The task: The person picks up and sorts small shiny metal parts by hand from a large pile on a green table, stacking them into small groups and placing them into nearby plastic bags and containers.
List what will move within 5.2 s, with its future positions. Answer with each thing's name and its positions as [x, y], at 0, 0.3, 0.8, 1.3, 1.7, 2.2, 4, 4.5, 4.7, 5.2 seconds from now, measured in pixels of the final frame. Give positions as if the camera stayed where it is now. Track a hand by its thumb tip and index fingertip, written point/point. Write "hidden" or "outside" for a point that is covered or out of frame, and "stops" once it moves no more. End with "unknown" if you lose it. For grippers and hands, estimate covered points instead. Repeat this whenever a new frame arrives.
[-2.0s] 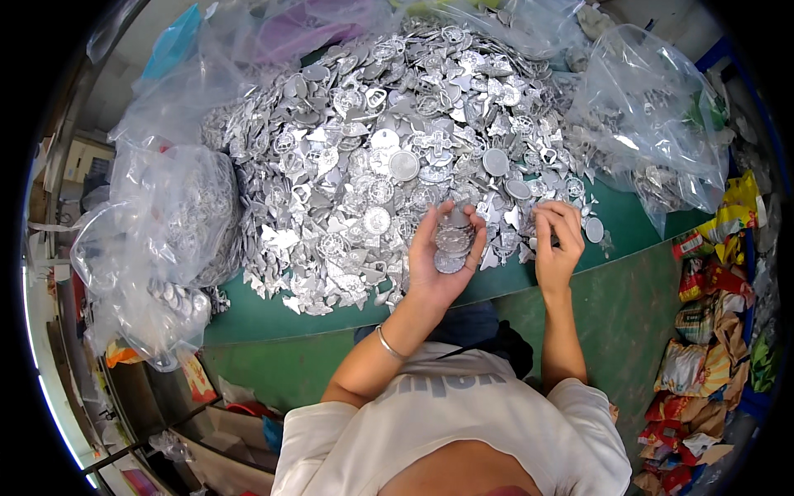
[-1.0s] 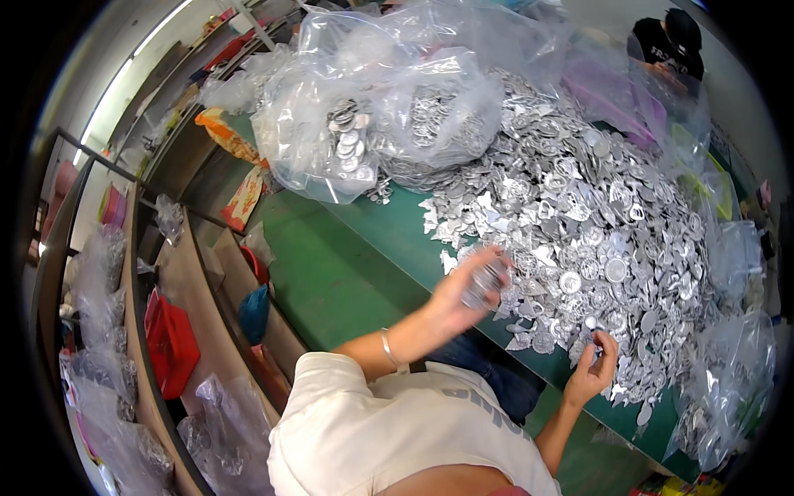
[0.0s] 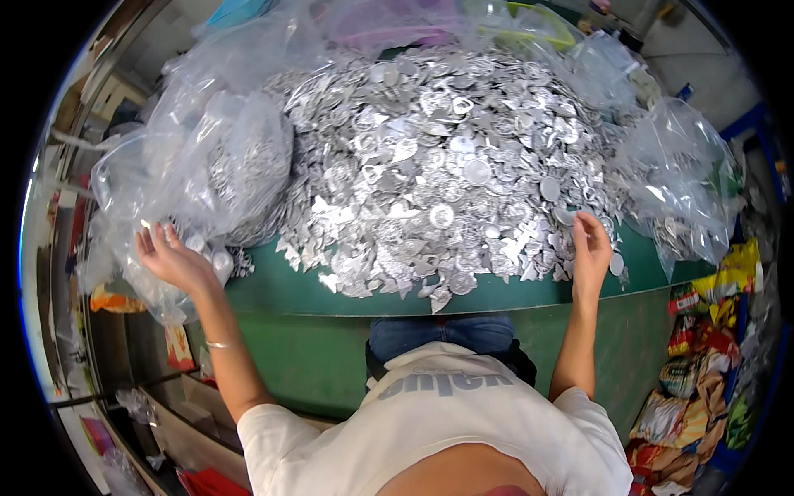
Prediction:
stack of plain silver discs: hidden [547, 193] [558, 228] [552, 230] [551, 230] [603, 241] [614, 262] [545, 258] [553, 250] [545, 251]
plain silver disc: [617, 263] [617, 263] [617, 263] [617, 263] [617, 263] [611, 238] hidden hidden hidden hidden
plain silver disc: [478, 172] [478, 172] [478, 172] [478, 172] [478, 172] [478, 172] [432, 157] [548, 232] hidden hidden
left hand: [164, 225]/[150, 224] [446, 193]/[446, 159] [509, 224]/[521, 204] [527, 232]/[540, 213] [540, 231]/[551, 213] [536, 230]/[547, 215] [428, 167]/[427, 143] [523, 253]/[537, 236] [451, 204]/[450, 172] [398, 225]/[405, 215]
right hand: [575, 222]/[574, 214] [551, 192]/[562, 183] [563, 231]/[567, 205] [549, 240]/[561, 210] [547, 243]/[559, 220] [602, 237]/[605, 231] [624, 245]/[619, 239] [548, 232]/[530, 221] [561, 229]/[551, 222] [556, 224]/[539, 209]

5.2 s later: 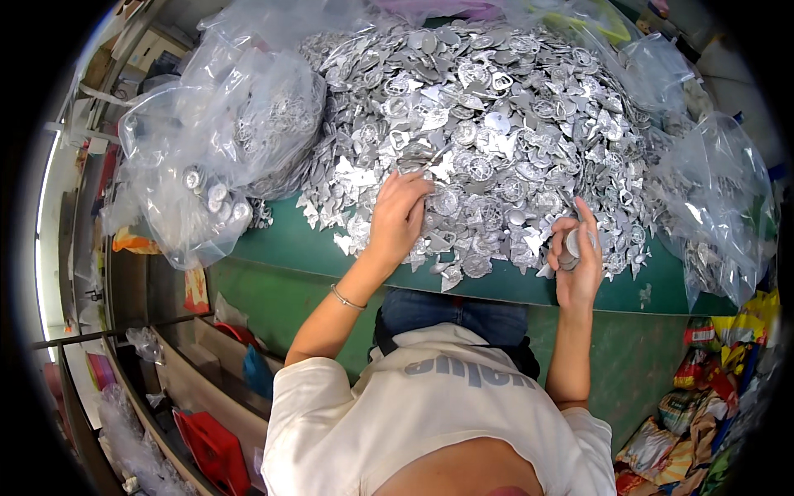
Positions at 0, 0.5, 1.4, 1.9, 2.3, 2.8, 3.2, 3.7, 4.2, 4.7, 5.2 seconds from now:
stack of plain silver discs: [569, 248] [543, 254] [427, 258] [411, 248] [428, 251] [433, 261] [476, 242] [494, 204] [617, 63] hidden hidden
left hand: [421, 195]/[429, 185] [388, 211]/[381, 191] [413, 233]/[446, 225] [384, 221]/[426, 212] [395, 226]/[438, 202] [403, 247]/[444, 201] [457, 258]/[455, 234] [486, 209]/[490, 197] [626, 48]/[612, 46] [473, 219]/[482, 186] [479, 238]/[486, 217]
right hand: [586, 222]/[570, 202] [557, 215]/[540, 224] [419, 252]/[416, 218] [416, 264]/[413, 223] [430, 259]/[434, 246] [447, 260]/[439, 249] [463, 242]/[470, 236] [517, 240]/[512, 226] [575, 253]/[573, 250] [569, 232]/[577, 222] [526, 219]/[537, 203]

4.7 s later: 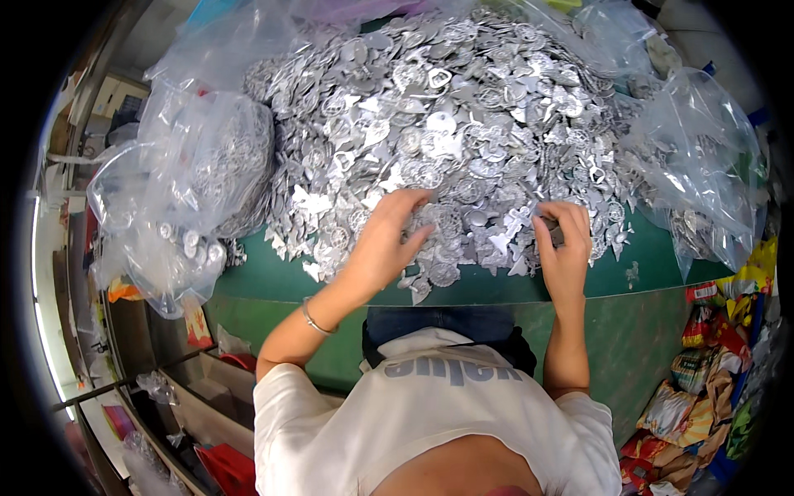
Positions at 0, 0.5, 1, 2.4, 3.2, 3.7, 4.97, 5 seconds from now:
bunch of openwork silver rings: hidden hidden [387, 210] [394, 213] [388, 205] [383, 200] [412, 257] [410, 257]
openwork silver ring pendant: hidden hidden [470, 211] [495, 197] [505, 131] [533, 137] hidden hidden
left hand: [431, 228]/[434, 193] [444, 244]/[445, 223] [393, 202]/[391, 197] [410, 210]/[407, 198] [415, 190]/[415, 184] [386, 177]/[395, 170] [408, 232]/[434, 215] [405, 233]/[429, 215]
right hand: [537, 224]/[543, 212] [489, 217]/[498, 198] [468, 215]/[473, 194] [475, 197]/[492, 188] [486, 137]/[483, 118] [540, 131]/[541, 127] [383, 259]/[402, 204] [377, 262]/[396, 204]

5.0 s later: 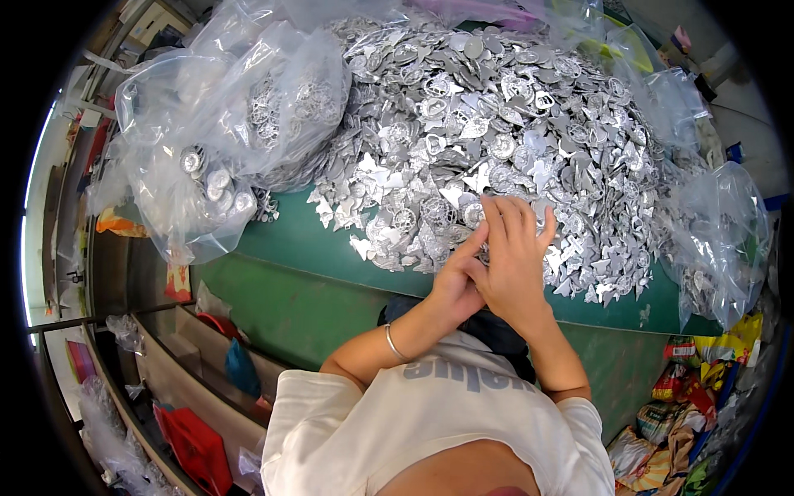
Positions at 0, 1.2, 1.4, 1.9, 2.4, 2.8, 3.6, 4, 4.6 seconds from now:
bunch of openwork silver rings: [483, 257] [428, 216] [417, 221] [388, 235] [379, 228] [402, 223] [389, 248] [404, 248] [433, 245]
few openwork silver rings: hidden hidden hidden [448, 215] [463, 221] [453, 218] [432, 212] [463, 200] hidden
left hand: [479, 232]/[503, 222] [427, 226]/[426, 198] [434, 227]/[430, 208] [390, 215]/[396, 198] [390, 226]/[388, 204] [406, 223]/[399, 212] [385, 227]/[399, 211] [406, 233]/[424, 204] [423, 211]/[438, 200]
right hand: [458, 254]/[486, 202] [505, 208]/[496, 188] [491, 209]/[478, 204] [458, 254]/[451, 232] [453, 229]/[456, 217] [450, 230]/[438, 198] [441, 221]/[439, 210] [459, 203]/[466, 175] [454, 224]/[453, 200]

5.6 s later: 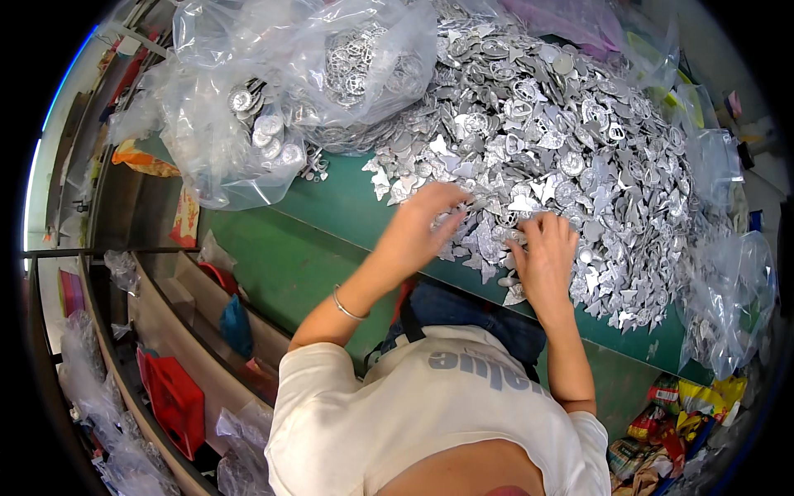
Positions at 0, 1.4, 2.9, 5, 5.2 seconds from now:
left hand: [460, 213]/[466, 197] [493, 173]/[510, 150] [458, 170]/[454, 163] [504, 223]/[524, 207] [507, 241]/[524, 227]
right hand: [515, 244]/[523, 224] [547, 185]/[550, 179] [521, 239]/[518, 211] [535, 277]/[528, 270] [590, 247]/[585, 240]

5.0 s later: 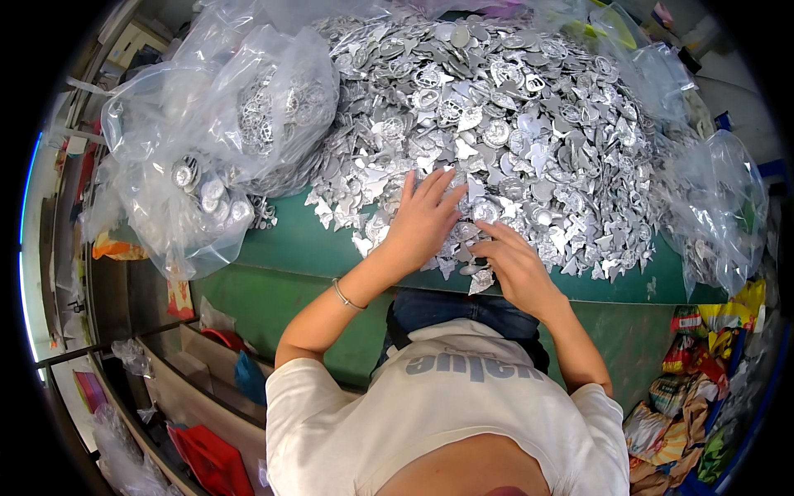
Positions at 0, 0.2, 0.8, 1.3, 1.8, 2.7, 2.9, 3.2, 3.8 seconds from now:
handful of small silver charms: hidden [545, 209] [585, 223] [651, 271] [641, 274] [655, 243] [638, 182] [620, 165] [645, 188]
left hand: [450, 213]/[464, 191] [458, 229]/[470, 210] [475, 236]/[492, 213] [481, 238]/[500, 212] [559, 258]/[585, 230] [562, 195]/[579, 172] [572, 196]/[589, 175] [584, 192]/[597, 173] [589, 181]/[596, 172]
right hand: [495, 257]/[485, 252] [544, 208]/[537, 203] [578, 211]/[575, 208] [648, 256]/[650, 248] [627, 261]/[635, 263] [661, 224]/[657, 216] [632, 179]/[635, 169] [614, 168]/[624, 159] [652, 167]/[644, 164]

